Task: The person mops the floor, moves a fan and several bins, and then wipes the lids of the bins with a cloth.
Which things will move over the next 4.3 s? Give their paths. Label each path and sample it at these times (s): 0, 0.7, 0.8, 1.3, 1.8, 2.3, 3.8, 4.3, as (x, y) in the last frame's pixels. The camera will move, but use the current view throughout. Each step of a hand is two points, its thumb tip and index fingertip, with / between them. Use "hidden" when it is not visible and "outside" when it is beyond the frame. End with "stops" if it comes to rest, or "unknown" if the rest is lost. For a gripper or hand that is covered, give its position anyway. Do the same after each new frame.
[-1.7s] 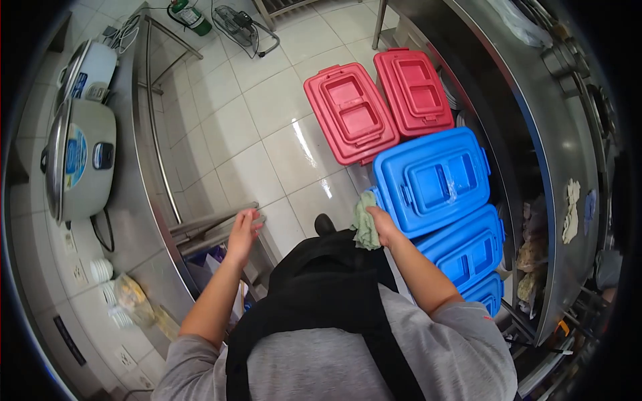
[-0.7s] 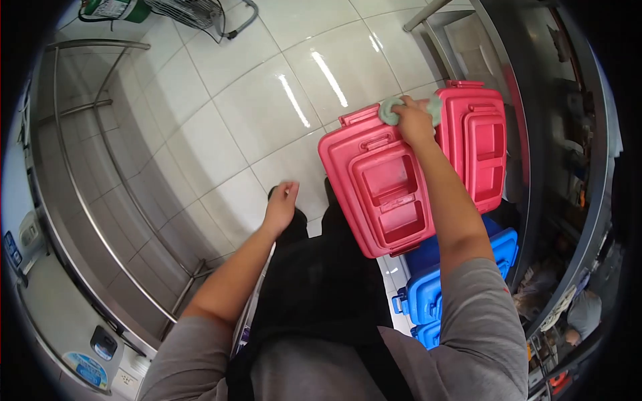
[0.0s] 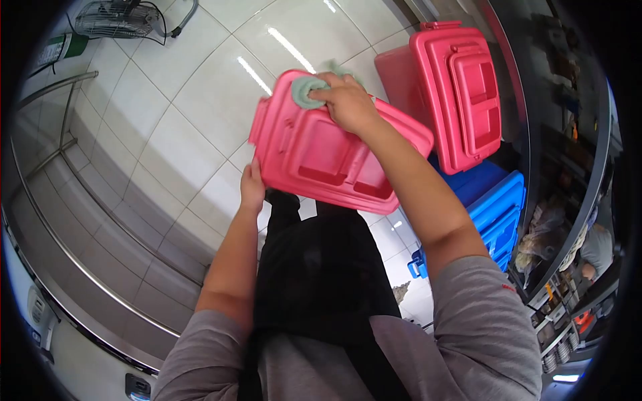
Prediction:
green cloth: (313, 90) (278, 258) (275, 264) (402, 205) (399, 173) (294, 188) (135, 68) (150, 71)
red lidded plastic bin: (339, 145) (309, 151) (310, 151) (309, 156) (302, 161) (218, 174) (83, 158) (74, 159)
left hand: (255, 159)/(265, 164) (268, 222)/(269, 223) (263, 221)/(264, 219) (255, 212)/(261, 214) (247, 207)/(254, 209) (179, 219)/(194, 220) (86, 159)/(73, 179) (60, 163)/(58, 175)
right hand: (337, 105)/(319, 94) (287, 252)/(285, 237) (287, 259)/(277, 244) (407, 199)/(401, 182) (404, 132)/(385, 135) (284, 152)/(285, 152) (128, 65)/(146, 60) (140, 74)/(160, 67)

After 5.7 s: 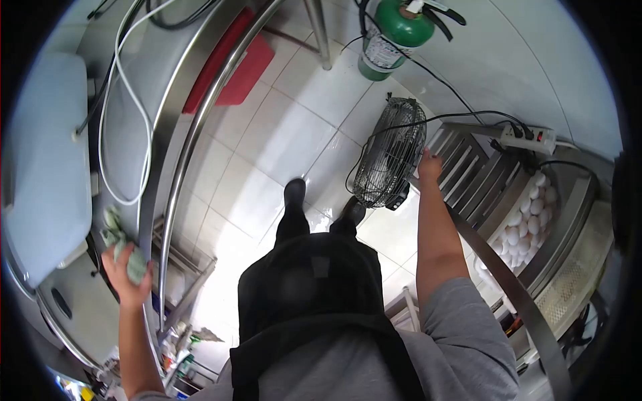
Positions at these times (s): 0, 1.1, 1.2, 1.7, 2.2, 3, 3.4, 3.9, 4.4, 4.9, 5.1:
green cloth: (125, 251) (121, 245) (122, 245) (122, 247) (123, 246) (122, 246) (121, 245) (122, 246) (133, 257) (305, 320) (315, 347)
metal floor fan: (389, 152) (381, 124) (383, 125) (378, 128) (378, 128) (366, 130) (367, 134) (370, 136) (367, 140) (404, 85) (404, 85)
left hand: (144, 264)/(129, 246) (141, 253)/(126, 242) (141, 253)/(125, 242) (140, 253)/(125, 242) (141, 252)/(126, 241) (141, 253)/(126, 242) (140, 254)/(126, 244) (138, 251)/(123, 243) (137, 254)/(121, 245) (313, 327)/(292, 318) (325, 358)/(305, 349)
right hand: (427, 147)/(432, 157) (403, 106)/(399, 99) (408, 109)/(401, 97) (461, 172)/(449, 175) (409, 117)/(419, 110) (385, 110)/(392, 121) (397, 109)/(403, 120) (411, 125)/(415, 124) (412, 164)/(416, 155) (308, 305)/(303, 311) (317, 333)/(317, 338)

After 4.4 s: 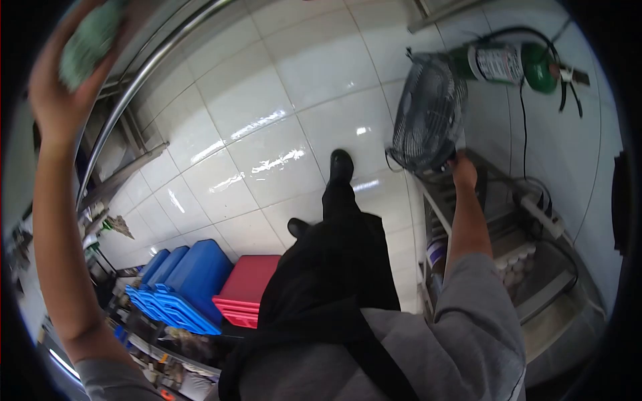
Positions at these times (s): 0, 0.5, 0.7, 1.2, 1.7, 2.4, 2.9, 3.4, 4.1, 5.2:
green cloth: (90, 42) (271, 266) (256, 298) (217, 320) (221, 307) (228, 311) (222, 296) (223, 289) (242, 280) (181, 250)
red lidded plastic bin: (247, 291) (247, 291) (247, 291) (247, 291) (259, 295) (258, 296) (255, 289) (259, 281) (256, 258) (226, 241)
metal floor fan: (428, 113) (271, 281) stops
left hand: (102, 43)/(92, 6) (279, 279)/(262, 259) (266, 318)/(247, 299) (237, 331)/(227, 332) (264, 325)/(265, 327) (261, 326)/(264, 329) (254, 315)/(257, 309) (252, 314)/(251, 316) (256, 300)/(259, 306) (217, 299)/(212, 306)
right hand: (451, 162)/(458, 158) (286, 249)/(270, 253) (266, 283)/(259, 288) (206, 311)/(211, 317) (220, 307)/(214, 306) (226, 309)/(225, 313) (227, 293)/(221, 300) (223, 287)/(219, 292) (251, 281)/(240, 284) (190, 248)/(184, 254)

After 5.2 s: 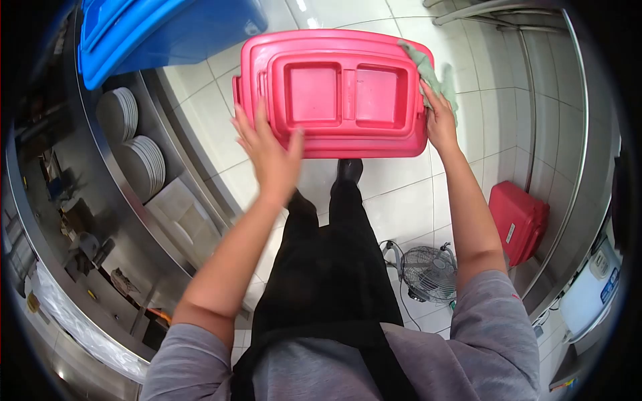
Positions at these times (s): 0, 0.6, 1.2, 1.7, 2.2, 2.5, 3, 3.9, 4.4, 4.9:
green cloth: (429, 75) (409, 104) (401, 103) (385, 146) (343, 127) (346, 128) (398, 140) (407, 174) (441, 117) (436, 116)
red lidded plastic bin: (336, 94) (344, 84) (341, 90) (335, 94) (337, 96) (338, 97) (342, 98) (344, 106) (344, 109) (341, 113)
left hand: (303, 130)/(258, 99) (305, 104)/(269, 63) (309, 104)/(277, 62) (312, 101)/(283, 63) (306, 84)/(284, 64) (306, 86)/(283, 67) unknown
right hand: (436, 110)/(424, 81) (363, 81)/(361, 65) (383, 90)/(388, 78) (373, 125)/(374, 113) (316, 114)/(314, 107) (328, 124)/(328, 119) (408, 108)/(401, 93) (402, 161)/(398, 169) (407, 121)/(410, 115) (405, 125)/(407, 124)

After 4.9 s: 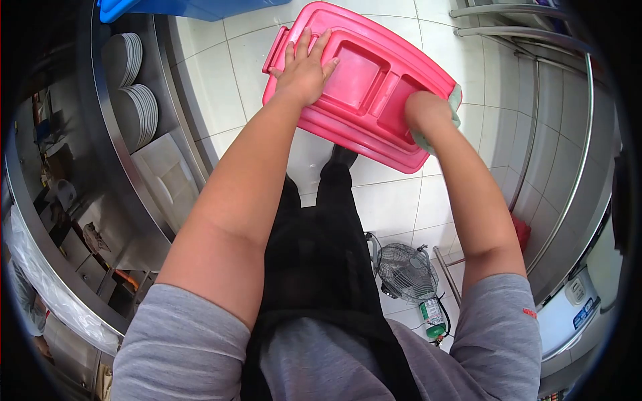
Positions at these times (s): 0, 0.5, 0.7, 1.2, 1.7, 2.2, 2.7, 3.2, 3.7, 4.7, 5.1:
green cloth: (448, 112) (399, 169) (351, 121) (355, 135) (414, 187) (282, 152) (458, 168) (430, 183) (409, 180) (456, 249) (438, 216)
red lidded plastic bin: (361, 87) hidden hidden hidden (353, 93) (345, 92) (327, 90) (327, 86) (339, 78) (463, 237) (462, 240)
right hand: (418, 114)/(419, 114) (410, 139)/(400, 142) (360, 102)/(360, 87) (357, 116)/(361, 114) (422, 173)/(417, 169) (285, 160)/(278, 151) (463, 153)/(474, 151) (420, 192)/(426, 173) (428, 164)/(418, 162) (467, 271)/(469, 275) (451, 218)/(438, 212)

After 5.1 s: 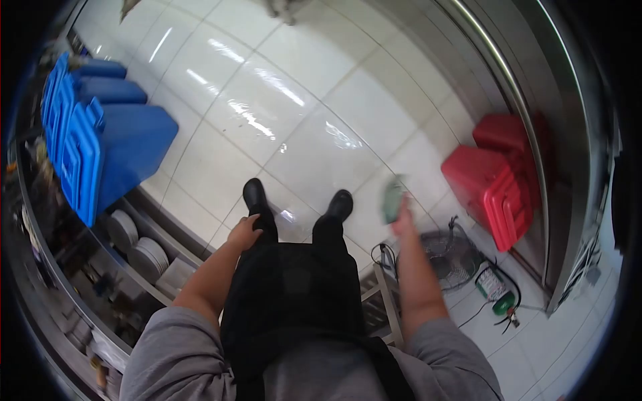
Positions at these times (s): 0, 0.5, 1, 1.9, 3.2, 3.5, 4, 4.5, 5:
green cloth: (392, 199) (132, 180) (86, 125) (63, 193) (70, 212) (63, 192) (62, 125) (81, 129) (77, 213)
left hand: (261, 232)/(257, 214) (115, 214)/(101, 204) (75, 214)/(76, 216) (77, 218)/(77, 224) (80, 220)/(80, 228) (80, 221)/(80, 229) (78, 219)/(78, 225) (74, 205)/(79, 211) (73, 217)/(79, 213)
right hand: (406, 193)/(393, 195) (125, 161)/(134, 164) (84, 123)/(82, 114) (64, 195)/(61, 194) (80, 226)/(81, 225) (66, 190)/(67, 193) (68, 127)/(65, 127) (86, 142)/(84, 127) (85, 225)/(80, 227)

